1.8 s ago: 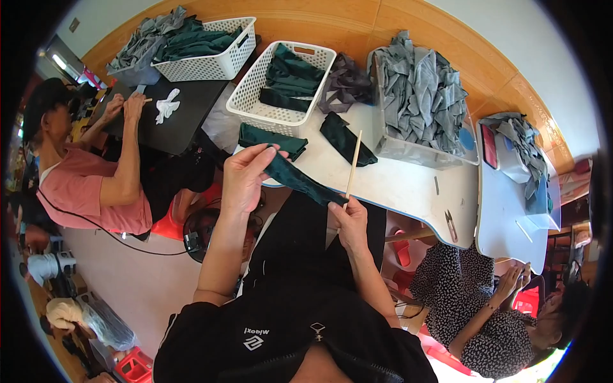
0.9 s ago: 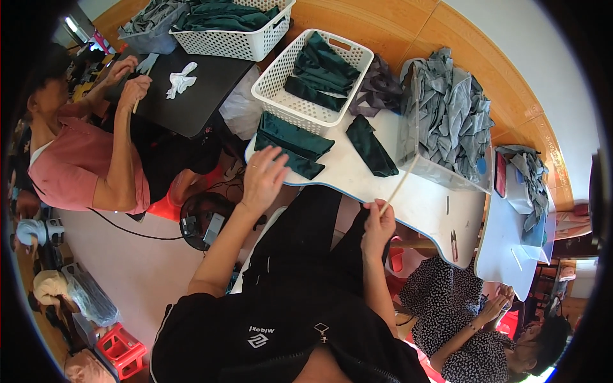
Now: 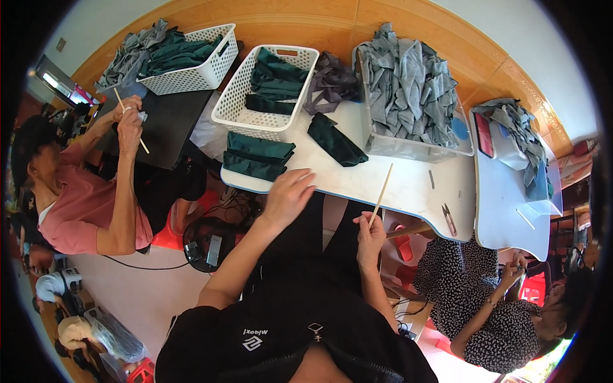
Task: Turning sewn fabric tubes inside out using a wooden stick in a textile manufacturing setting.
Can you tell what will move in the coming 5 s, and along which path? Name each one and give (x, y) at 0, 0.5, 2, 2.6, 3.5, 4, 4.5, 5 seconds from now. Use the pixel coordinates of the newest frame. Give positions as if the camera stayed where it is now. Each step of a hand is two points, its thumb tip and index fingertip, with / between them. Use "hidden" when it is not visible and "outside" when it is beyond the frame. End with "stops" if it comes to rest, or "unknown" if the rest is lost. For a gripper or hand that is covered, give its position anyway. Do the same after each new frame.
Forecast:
wooden stick: (381, 195) (376, 175) (333, 189) (331, 193) (323, 207) (314, 204) stops
dark green fabric tube: (334, 141) (331, 154) (311, 178) (314, 183) (322, 195) (312, 189) stops
left hand: (292, 184)/(298, 182) (328, 175)/(336, 175) (307, 165)/(317, 166) (310, 173)/(320, 173) (301, 173)/(313, 175) (289, 165)/(305, 166) (292, 168)/(305, 169) (296, 169)/(306, 164)
right hand: (361, 225)/(361, 221) (365, 211)/(365, 203) (346, 233)/(342, 224) (341, 232)/(336, 223) (328, 235)/(320, 228) (320, 232)/(310, 228) stops

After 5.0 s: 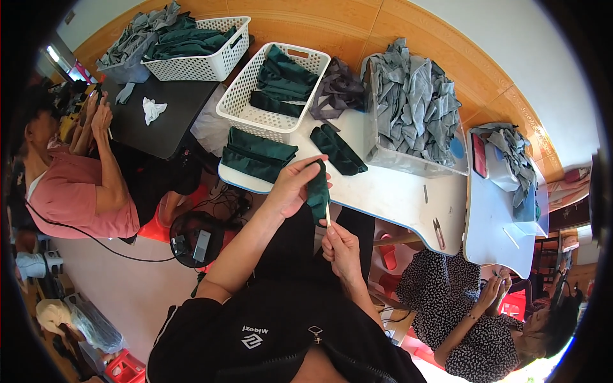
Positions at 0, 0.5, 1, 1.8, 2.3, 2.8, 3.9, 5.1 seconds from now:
dark green fabric tube: (317, 191) (316, 196) (311, 197) (307, 197) (309, 194) (312, 199) (312, 198) (314, 173)
left hand: (313, 175)/(323, 171) (314, 185)/(321, 182) (305, 175)/(315, 173) (301, 175)/(311, 175) (304, 179)/(315, 177) (310, 182)/(319, 184) (309, 183)/(317, 181) (326, 228)/(334, 221)

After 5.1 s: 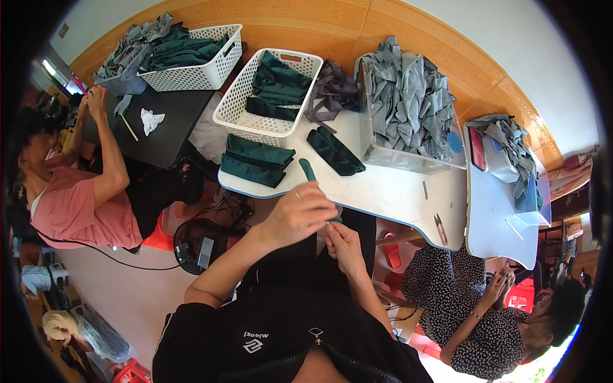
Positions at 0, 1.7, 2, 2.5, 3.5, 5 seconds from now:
dark green fabric tube: (309, 175) (306, 189) (307, 189) (303, 192) (306, 192) (309, 191)
left hand: (323, 229)/(330, 221) (280, 169)/(295, 169) (283, 174)/(289, 171) (289, 174)/(303, 171) (298, 181)/(307, 179) (300, 173)/(309, 173)
right hand: (326, 237)/(318, 231) (312, 237)/(303, 232) stops

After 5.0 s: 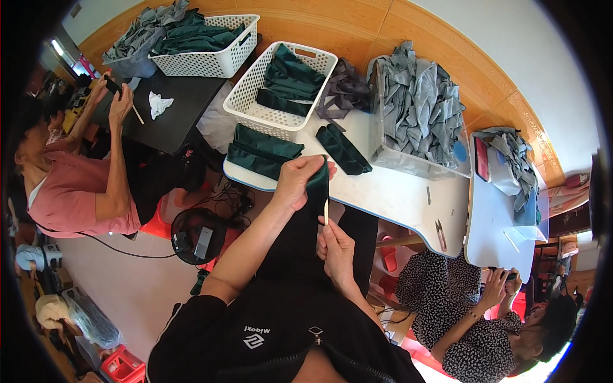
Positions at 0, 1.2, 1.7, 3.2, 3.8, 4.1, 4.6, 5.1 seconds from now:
wooden stick: (327, 209) (328, 209) (373, 210) (342, 146) (350, 145) (361, 150) (357, 195) (365, 207)
dark green fabric tube: (318, 187) (319, 184) (305, 171) (258, 164) stops
dark green fabric tube: hidden hidden hidden (322, 148) (341, 149) (344, 163) (337, 166) (343, 182)
left hand: (315, 166)/(324, 167) (311, 175)/(321, 176) (301, 172)/(307, 171) (259, 197)/(256, 184) (336, 188)/(344, 193) (333, 185)/(345, 190) (331, 164)/(337, 160) (341, 182)/(345, 175)
right hand: (323, 236)/(315, 228) (325, 236)/(318, 227) (346, 241)/(356, 222) (341, 183)/(346, 172) (359, 185)/(363, 175) (356, 198)/(362, 184) (366, 239)/(360, 228) (375, 248)/(369, 238)

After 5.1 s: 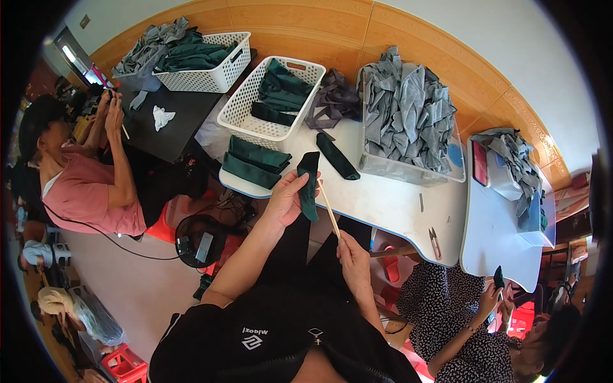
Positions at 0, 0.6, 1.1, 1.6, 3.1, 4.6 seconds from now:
wooden stick: (329, 209) (332, 242) (309, 259) (283, 237) (299, 213) (294, 212)
dark green fabric tube: (308, 186) (313, 214) (298, 248) (274, 223) (285, 190) (284, 190)
left hand: (303, 185)/(307, 178) (313, 223)/(316, 213) (285, 241)/(301, 241) (262, 212)/(275, 212) (275, 173)/(285, 174) (278, 172)/(287, 168)
right hand: (338, 250)/(334, 240) (337, 280)/(335, 269) (309, 288)/(303, 279) (286, 265)/(278, 258) (301, 241)/(292, 236) (295, 240)/(287, 235)

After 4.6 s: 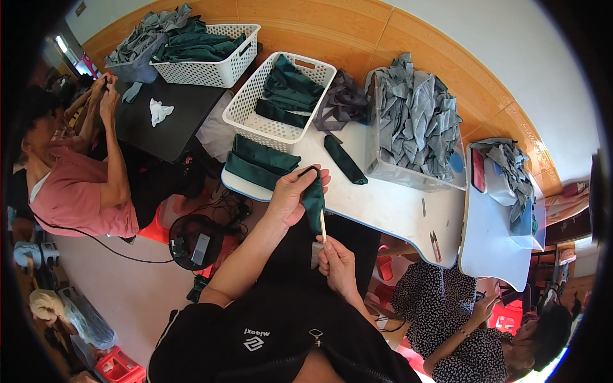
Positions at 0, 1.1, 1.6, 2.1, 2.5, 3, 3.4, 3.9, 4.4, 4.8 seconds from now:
wooden stick: (323, 223) (327, 226) (329, 222) (330, 222) (333, 227) (338, 220) (340, 216) (336, 217) (332, 217) (317, 221)
dark green fabric tube: (313, 200) (324, 202) (322, 200) (325, 201) (327, 210) (331, 198) (333, 196) (335, 172) (324, 191) (304, 202)
left hand: (311, 182)/(318, 177) (320, 191)/(328, 190) (321, 177)/(331, 178) (322, 181)/(330, 178) (328, 193)/(335, 193) (328, 174)/(339, 178) (331, 174)/(337, 178) (346, 230)/(347, 220) (316, 244)/(316, 224) (297, 175)/(312, 173)
right hand: (325, 252)/(314, 246) (326, 250)/(317, 242) (328, 248)/(318, 239) (330, 250)/(320, 243) (332, 253)/(322, 245) (337, 245)/(327, 237) (340, 240)/(331, 232) (340, 238)/(330, 232) (332, 237)/(326, 227) (321, 245)/(311, 239)

